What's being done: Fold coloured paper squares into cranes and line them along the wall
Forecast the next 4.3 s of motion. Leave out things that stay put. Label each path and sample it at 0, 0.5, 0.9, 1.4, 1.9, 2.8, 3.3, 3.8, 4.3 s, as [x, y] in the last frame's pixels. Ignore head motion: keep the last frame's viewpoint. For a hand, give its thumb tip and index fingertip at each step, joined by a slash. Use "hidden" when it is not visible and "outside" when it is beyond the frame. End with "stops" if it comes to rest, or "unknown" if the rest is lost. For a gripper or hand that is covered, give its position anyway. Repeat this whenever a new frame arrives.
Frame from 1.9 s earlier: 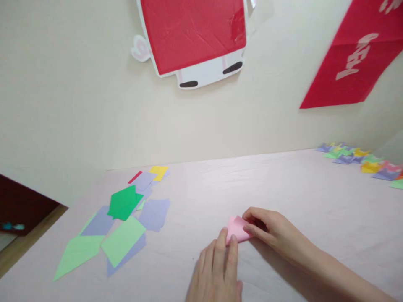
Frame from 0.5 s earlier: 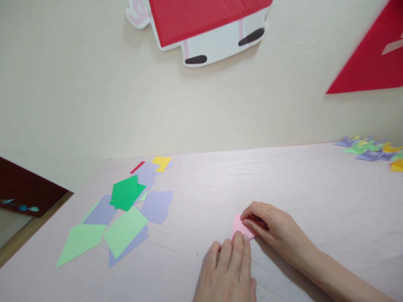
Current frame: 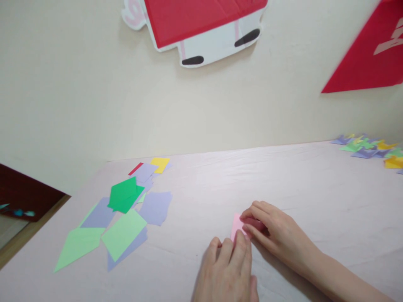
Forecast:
pink paper square: [240, 226] [244, 226] [245, 227] [247, 228] [245, 231] [253, 243] [246, 227] stops
left hand: [251, 271]/[249, 239] [254, 270]/[249, 240] [256, 271]/[252, 239] [247, 269]/[245, 251] [221, 269]/[229, 248] outside/[247, 243] [256, 290]/[240, 239] [254, 284]/[242, 237] [257, 285]/[243, 238]
right hand: [249, 223]/[245, 225] [257, 230]/[245, 221] [277, 222]/[261, 213] [259, 228]/[249, 220] [258, 237]/[246, 221] [271, 239]/[255, 237] [256, 222]/[251, 220] [253, 220]/[249, 227] [253, 220]/[246, 225]

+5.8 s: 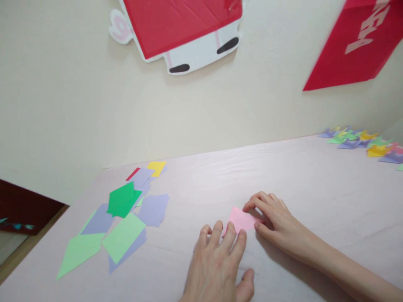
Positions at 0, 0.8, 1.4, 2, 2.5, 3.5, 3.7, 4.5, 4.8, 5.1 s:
pink paper square: [241, 221] [240, 222] [248, 229] [237, 221] stops
left hand: [254, 269]/[245, 233] [222, 256]/[225, 222] [263, 284]/[241, 226] [251, 273]/[231, 226] [235, 251]/[239, 232] [234, 249]/[239, 232] [234, 247]/[240, 230] [256, 267]/[241, 232] [257, 274]/[241, 230] [264, 277]/[244, 230]
right hand: [262, 222]/[246, 216] [255, 227]/[244, 211] [262, 218]/[255, 229] [243, 212]/[248, 219] [243, 210]/[245, 216] [244, 209]/[239, 215] [243, 209]/[240, 216] [246, 222]/[240, 217] [254, 222]/[241, 215] [264, 222]/[243, 208]

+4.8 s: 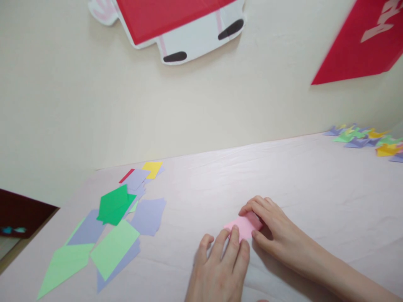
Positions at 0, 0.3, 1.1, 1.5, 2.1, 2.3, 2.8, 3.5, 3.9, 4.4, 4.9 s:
pink paper square: [243, 226] [244, 227] [244, 230] [257, 247] [254, 236] [252, 243] [241, 233] [239, 229] [239, 229] [239, 229] [241, 226]
left hand: [265, 293]/[245, 240] [273, 298]/[249, 241] [226, 272]/[226, 254] [258, 254]/[255, 261] [231, 241]/[247, 233] [248, 273]/[253, 253] [236, 276]/[231, 236] [239, 268]/[245, 245] [238, 266]/[244, 244] [242, 265]/[246, 242] [246, 260]/[249, 244]
right hand: [260, 230]/[245, 223] [271, 231]/[247, 215] [265, 233]/[246, 208] [288, 282]/[271, 282] [281, 256]/[256, 250] [276, 264]/[257, 258] [244, 221]/[246, 227] [243, 219]/[240, 223] [243, 219]/[241, 224] [242, 218]/[238, 220] [246, 230]/[238, 224]

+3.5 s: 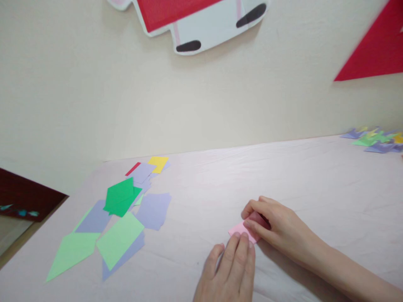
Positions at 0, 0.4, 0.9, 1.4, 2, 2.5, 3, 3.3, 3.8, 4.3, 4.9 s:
pink paper square: [246, 230] [245, 230] [245, 230] [248, 228] [250, 229] [250, 227] [251, 235] [252, 242] [249, 258] [246, 235] [241, 218]
left hand: [244, 269]/[251, 247] [244, 268]/[250, 245] [248, 267]/[253, 244] [254, 263]/[257, 246] [282, 301]/[255, 249] [280, 295]/[263, 254] [246, 286]/[247, 271] [233, 274]/[235, 237] [248, 263]/[244, 231] [237, 229]/[228, 212] [241, 214]/[226, 188]
right hand: [251, 220]/[248, 224] [251, 220]/[248, 225] [249, 219]/[245, 221] [254, 232]/[245, 225] [272, 232]/[247, 210] [262, 233]/[250, 211] [265, 235]/[249, 218] [274, 243]/[253, 220] [265, 243]/[266, 247] [270, 241]/[268, 227] [260, 209]/[254, 213]

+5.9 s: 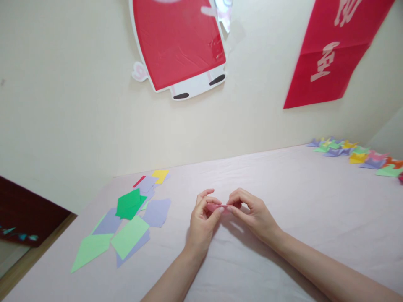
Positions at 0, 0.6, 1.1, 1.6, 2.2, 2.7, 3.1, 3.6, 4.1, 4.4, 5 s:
pink paper square: [222, 207] [223, 198] [226, 204] [225, 210] [227, 217] [223, 209] [230, 209] [234, 214] [235, 219] stops
left hand: [223, 206]/[221, 207] [224, 206]/[224, 214] [223, 208]/[225, 213] [227, 213]/[230, 216] [223, 209]/[224, 215] [229, 210]/[228, 218] [231, 213]/[231, 224] [230, 236]/[238, 224] [227, 240]/[238, 232] [227, 239]/[236, 236] [231, 242]/[241, 231]
right hand: [227, 205]/[229, 210] [228, 209]/[232, 218] [231, 209]/[225, 206] [228, 209]/[229, 213] [227, 212]/[227, 215] [226, 206]/[228, 209] [232, 201]/[234, 205] [239, 205]/[232, 205] [240, 220]/[242, 225] [238, 218]/[241, 221] [236, 216]/[240, 220]

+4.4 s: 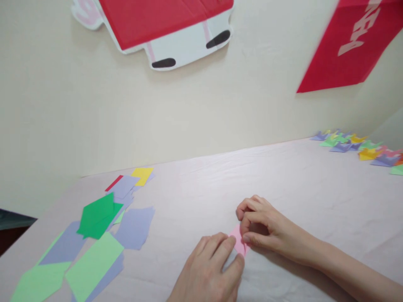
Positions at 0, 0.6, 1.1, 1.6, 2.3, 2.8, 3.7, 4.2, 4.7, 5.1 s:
left hand: [230, 266]/[241, 262] [235, 272]/[248, 256] [235, 271]/[248, 258] [238, 273]/[249, 258] [236, 278]/[249, 258] [243, 279]/[246, 257] [236, 267]/[240, 242] [234, 255]/[235, 249] [234, 254]/[235, 251] [228, 240]/[229, 250]
right hand: [242, 236]/[247, 241] [239, 231]/[245, 238] [240, 230]/[243, 238] [240, 224]/[242, 232] [251, 241]/[242, 232] [255, 224]/[243, 224] [247, 242]/[236, 232] [245, 241]/[240, 243] [245, 239]/[242, 246] [236, 238]/[242, 245]

